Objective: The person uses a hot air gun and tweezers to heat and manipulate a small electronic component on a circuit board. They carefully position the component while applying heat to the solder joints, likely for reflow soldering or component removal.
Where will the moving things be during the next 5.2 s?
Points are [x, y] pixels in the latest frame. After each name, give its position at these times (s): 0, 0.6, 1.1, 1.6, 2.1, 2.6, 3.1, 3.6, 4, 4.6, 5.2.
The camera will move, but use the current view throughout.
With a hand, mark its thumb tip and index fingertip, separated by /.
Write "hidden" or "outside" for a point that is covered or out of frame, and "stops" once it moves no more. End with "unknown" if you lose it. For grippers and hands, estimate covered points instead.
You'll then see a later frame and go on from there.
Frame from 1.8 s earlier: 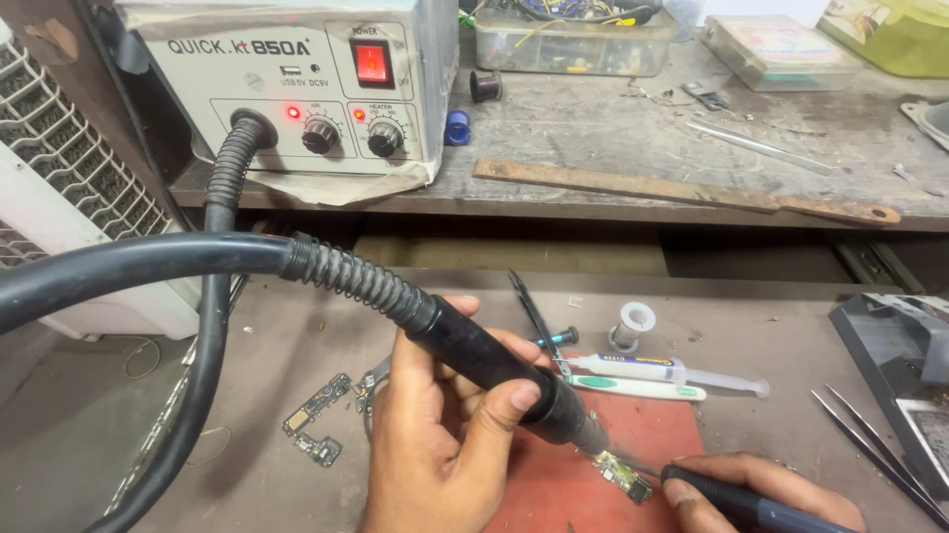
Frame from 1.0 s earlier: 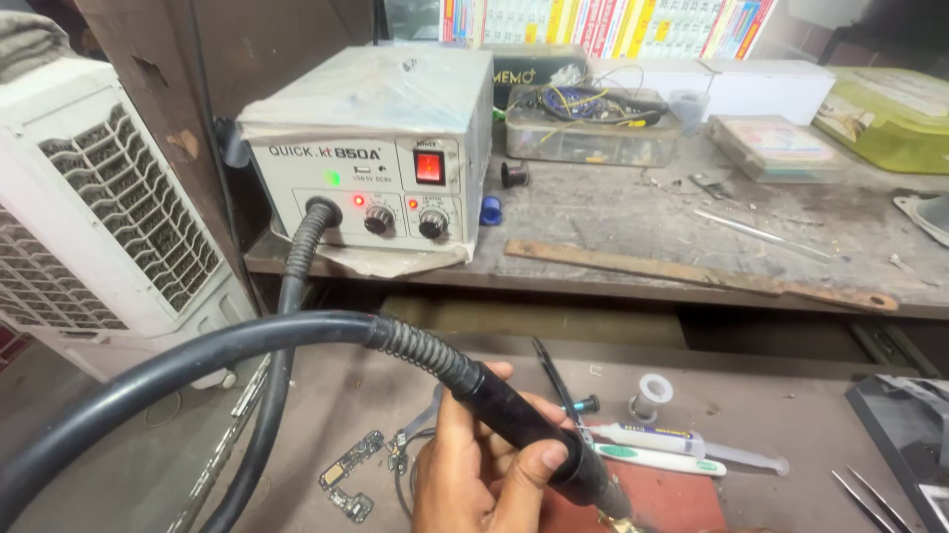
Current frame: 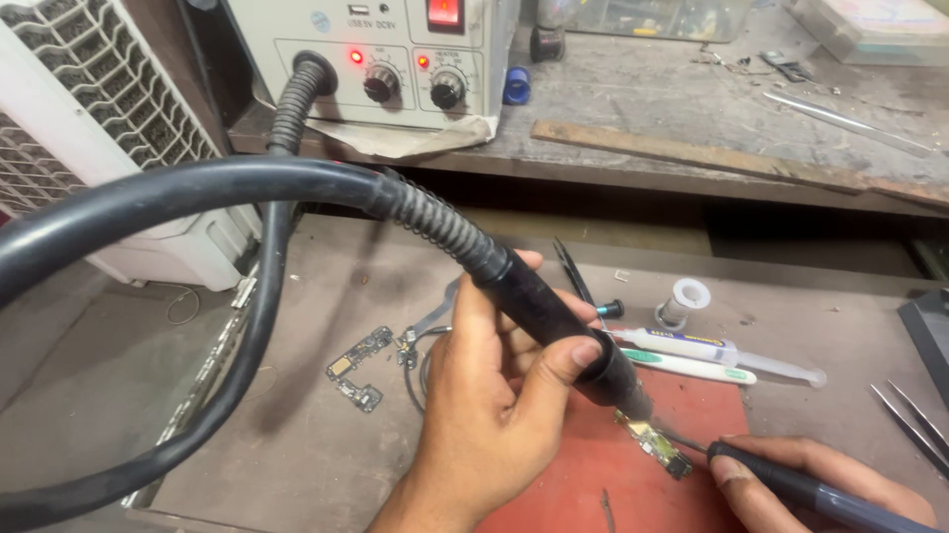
black hot air gun: [544, 320] [532, 315] [526, 312] [525, 311] [543, 317] [543, 316] [545, 314] [552, 317] [586, 307] outside outside
blue-grey soldering iron: [845, 508] [857, 532] [854, 532] outside outside outside outside outside outside outside outside
left hand: [580, 338]/[532, 262] [573, 344]/[526, 263] [569, 343]/[523, 262] [572, 343]/[526, 262] [583, 346]/[536, 262] [585, 347]/[535, 262] [587, 346]/[537, 259] [593, 346]/[542, 260] [648, 336]/[575, 247] outside outside
right hand: [726, 468]/[737, 453] [714, 480]/[722, 460] [709, 483]/[715, 462] [710, 487]/[715, 463] [713, 487]/[719, 462] [716, 481]/[717, 459] [717, 484]/[724, 462] [719, 484]/[724, 461] [810, 490]/[830, 468] outside outside

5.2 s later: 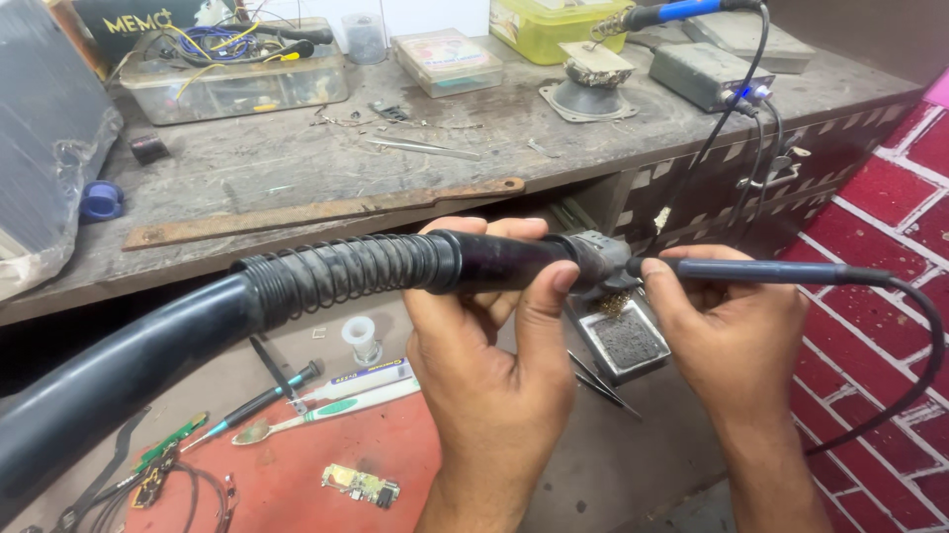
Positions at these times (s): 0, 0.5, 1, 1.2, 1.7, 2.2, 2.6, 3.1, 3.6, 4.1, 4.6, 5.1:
black hot air gun: [501, 264] [481, 265] [483, 269] [482, 266] [387, 290] [314, 325] [333, 321] [251, 339] [87, 460] [151, 443] [163, 432] [164, 435]
blue-grey soldering iron: [741, 271] [707, 277] [684, 298] [689, 295] [680, 281] stops
metal tweezers: [601, 385] [601, 385] [601, 385] [601, 385] [601, 385] [601, 385] [584, 346] [525, 286] [501, 397] [490, 439] [483, 480] [479, 492]
left hand: [560, 271]/[482, 226] [539, 271]/[462, 231] [539, 274]/[465, 232] [537, 273]/[463, 231] [453, 290]/[366, 250] [378, 330]/[285, 278] [397, 328]/[306, 276] [339, 344]/[210, 287] [175, 449]/[56, 383] [212, 442]/[133, 372] [225, 436]/[145, 361] [229, 440]/[148, 362]
right hand: [657, 262]/[670, 255] [624, 276]/[637, 263] [620, 300]/[651, 260] [628, 299]/[655, 275] [584, 342]/[597, 374] [570, 369]/[589, 350] [565, 350]/[578, 347] [523, 325]/[522, 308] [459, 435]/[451, 391] [450, 471]/[453, 440] [440, 496]/[441, 474] [435, 503]/[437, 484]

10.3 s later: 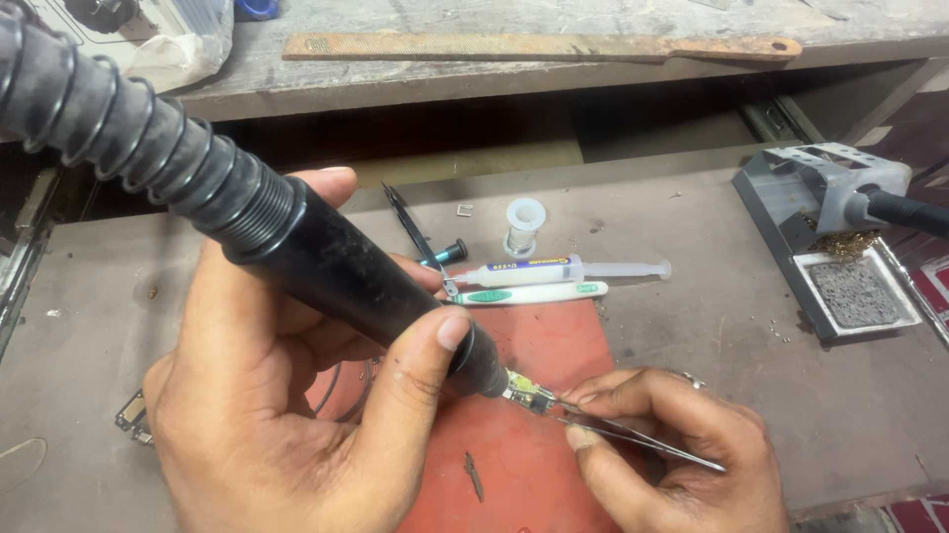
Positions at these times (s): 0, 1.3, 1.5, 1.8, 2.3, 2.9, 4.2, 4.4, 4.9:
black hot air gun: [357, 284] [348, 286] [353, 285] [356, 284] [368, 291] [375, 293] [353, 284] stops

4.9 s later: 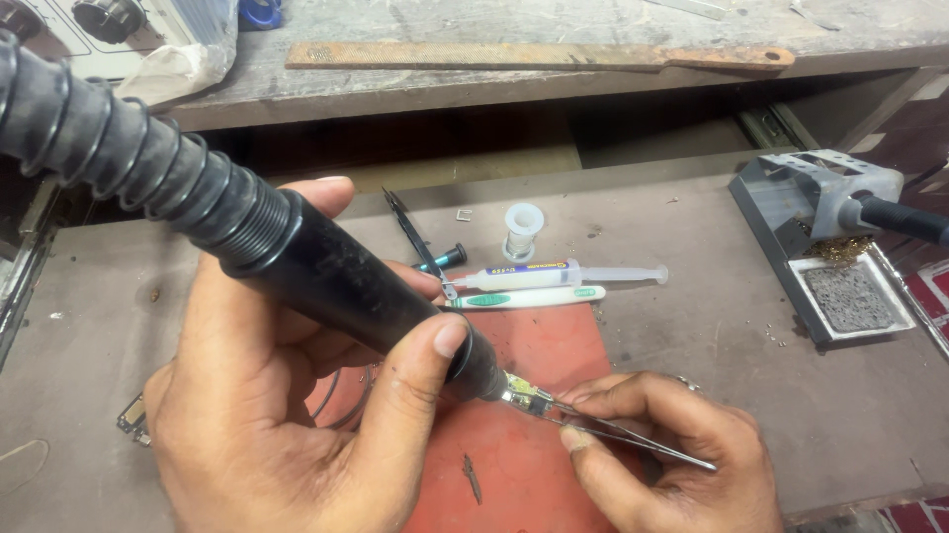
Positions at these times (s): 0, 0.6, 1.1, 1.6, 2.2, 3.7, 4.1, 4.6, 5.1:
black hot air gun: [353, 293] [348, 294] [351, 294] [354, 296] [355, 296] [354, 287] [350, 283] [334, 283] [318, 291]
metal tweezers: [615, 432] [613, 432] [612, 432] [612, 433] [611, 434] [621, 414] [620, 409] [626, 416] [600, 428]
left hand: [438, 314]/[334, 190] [434, 314]/[329, 189] [436, 313]/[332, 189] [437, 317]/[334, 193] [437, 317]/[334, 193] [440, 311]/[330, 181] [442, 309]/[327, 174] [431, 305]/[316, 171] [409, 304]/[303, 181]
right hand: [582, 440]/[585, 418] [580, 439]/[584, 417] [580, 438]/[581, 422] [579, 440]/[584, 417] [579, 440]/[584, 422] [585, 416]/[588, 397] [583, 412]/[586, 392] [589, 422]/[592, 401] [574, 441]/[573, 416]

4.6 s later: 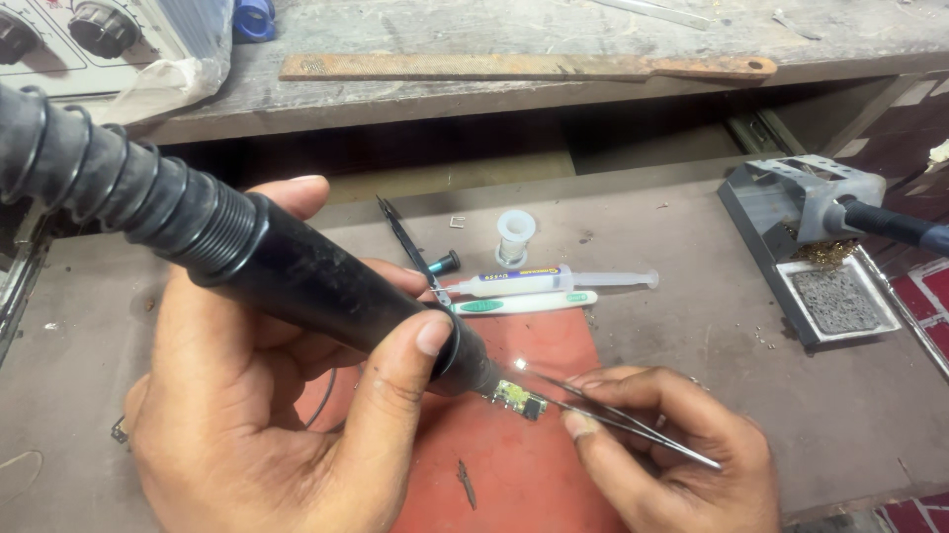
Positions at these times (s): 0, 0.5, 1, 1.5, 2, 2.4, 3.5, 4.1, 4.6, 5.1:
metal tweezers: [620, 420] [595, 432] [590, 434] [588, 432] [588, 432] [591, 432] [592, 434] [592, 436] [611, 430] [619, 423]
left hand: [422, 313]/[307, 185] [400, 312]/[295, 194] [400, 315]/[303, 199] [402, 317]/[304, 199] [395, 316]/[296, 196] [399, 319]/[304, 200] [404, 316]/[302, 196] [399, 312]/[299, 191] [404, 314]/[303, 192] [409, 314]/[300, 184]
right hand: [583, 427]/[586, 405] [569, 446]/[568, 421] [564, 447]/[562, 422] [562, 447]/[561, 422] [561, 445]/[560, 420] [563, 444]/[559, 420] [566, 448]/[564, 421] [567, 451]/[566, 426] [578, 437]/[577, 412] [589, 427]/[593, 404]

